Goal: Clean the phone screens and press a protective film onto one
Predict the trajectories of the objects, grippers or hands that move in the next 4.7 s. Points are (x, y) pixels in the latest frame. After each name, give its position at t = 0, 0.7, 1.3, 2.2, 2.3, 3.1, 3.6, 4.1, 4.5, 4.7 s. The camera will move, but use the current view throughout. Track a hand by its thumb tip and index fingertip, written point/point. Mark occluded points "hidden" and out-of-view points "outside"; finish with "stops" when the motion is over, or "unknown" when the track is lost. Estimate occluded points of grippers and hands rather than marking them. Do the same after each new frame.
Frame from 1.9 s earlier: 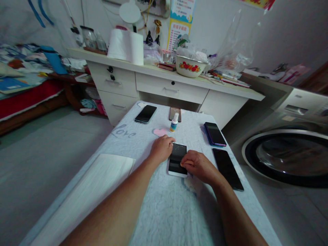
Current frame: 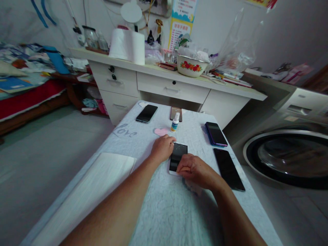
small orange cleaning cloth: hidden (179, 151) (178, 149) hidden hidden (178, 147) hidden hidden hidden (175, 173)
right hand: (180, 171)/(178, 178) (181, 150)/(178, 152) (180, 149)/(177, 151) (175, 168)/(174, 173) (175, 166)/(174, 171) (179, 146)/(178, 147) (177, 150)/(173, 151) (172, 163)/(170, 165) (172, 170)/(171, 175) (175, 174)/(172, 177)

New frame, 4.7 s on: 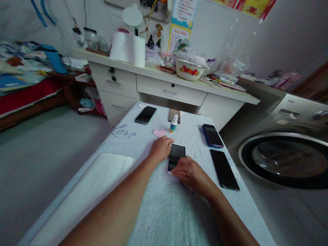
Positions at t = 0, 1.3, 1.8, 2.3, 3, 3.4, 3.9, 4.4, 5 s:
white smartphone: (176, 159) (176, 159) (179, 160) (180, 160) (188, 156) (210, 163) (230, 170) (230, 169) (228, 168)
left hand: (169, 144)/(174, 143) (169, 148)/(171, 150) (169, 150)/(171, 149) (174, 153)/(175, 150) (181, 148)/(182, 143) (205, 153)/(203, 152) (225, 160)/(221, 162) (219, 160)/(220, 162) (217, 160)/(218, 161)
right hand: (173, 173)/(170, 176) (189, 159)/(186, 159) (187, 161)/(184, 162) (188, 162)/(185, 163) (195, 156)/(193, 160) (214, 163)/(213, 167) (235, 171)/(236, 177) (236, 169)/(238, 176) (234, 167)/(236, 174)

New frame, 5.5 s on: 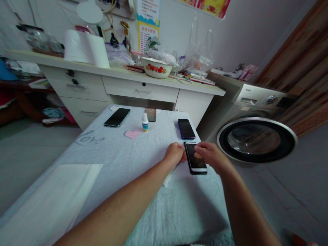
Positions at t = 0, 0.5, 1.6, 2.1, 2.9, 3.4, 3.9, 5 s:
black smartphone: (117, 117) (117, 117) (117, 117) (115, 119) (126, 158) (143, 162) (145, 165) (145, 162)
small orange cleaning cloth: (198, 155) hidden (162, 150) (162, 151) (162, 151) (161, 152) (161, 153) (154, 155)
left hand: (183, 150)/(185, 150) (152, 151)/(155, 147) unknown
right hand: (194, 147)/(196, 153) (161, 151)/(163, 150) (158, 149)/(160, 153) (158, 150)/(160, 154) (157, 151)/(159, 154) (157, 151)/(159, 154) (157, 153)/(158, 155) (156, 155)/(152, 156)

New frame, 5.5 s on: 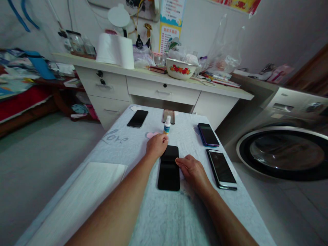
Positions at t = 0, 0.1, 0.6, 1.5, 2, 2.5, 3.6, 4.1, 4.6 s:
small orange cleaning cloth: (177, 162) (178, 162) (175, 164) (175, 166) (175, 164) (175, 163) (172, 160) (177, 150) (171, 147)
left hand: (166, 140)/(168, 141) (165, 140)/(168, 141) (166, 141)/(168, 141) (166, 141)/(168, 141) (166, 141)/(168, 141) (166, 141)/(168, 141) (167, 142)/(164, 145) (167, 138)/(164, 145) (162, 134)/(164, 139)
right hand: (179, 163)/(174, 162) (179, 164)/(174, 162) (176, 165)/(172, 166) (177, 164)/(175, 165) (178, 167)/(173, 165) (178, 165)/(173, 163) (177, 161)/(170, 160) (178, 150)/(174, 149) (172, 146)/(170, 147)

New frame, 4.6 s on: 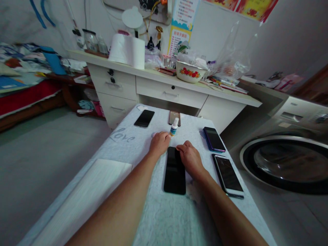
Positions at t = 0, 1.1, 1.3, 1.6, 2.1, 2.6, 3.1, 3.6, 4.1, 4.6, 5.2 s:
small orange cleaning cloth: (178, 149) (184, 150) (181, 150) (175, 148) (169, 148) (169, 151) (171, 150) (172, 155) (178, 151) (179, 151) (175, 154)
left hand: (169, 136)/(170, 141) (167, 139)/(171, 141) (167, 139)/(172, 140) (167, 138)/(171, 140) (166, 138)/(171, 138) (167, 138)/(171, 138) (168, 142)/(171, 142) (171, 145)/(170, 147) stops
right hand: (179, 148)/(176, 149) (186, 150)/(182, 151) (182, 149)/(179, 150) (176, 148)/(173, 149) (173, 148)/(168, 150) (172, 150)/(166, 152) (175, 150)/(170, 152) (176, 155)/(170, 156) (180, 151)/(175, 152) (180, 151)/(176, 151) (178, 154)/(173, 156)

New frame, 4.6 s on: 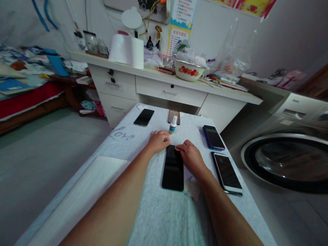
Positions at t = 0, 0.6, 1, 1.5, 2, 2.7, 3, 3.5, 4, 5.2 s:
small orange cleaning cloth: (177, 149) (174, 152) (171, 151) (170, 151) (174, 156) (179, 153) (181, 152) (181, 153) (178, 160) (180, 153)
right hand: (179, 148)/(175, 149) (176, 152)/(171, 154) (173, 151)/(169, 153) (173, 151)/(168, 153) (176, 155)/(171, 158) (181, 153)/(176, 154) (183, 151)/(178, 151) (182, 154)/(178, 153) (181, 160)/(175, 160) (181, 153)/(177, 152)

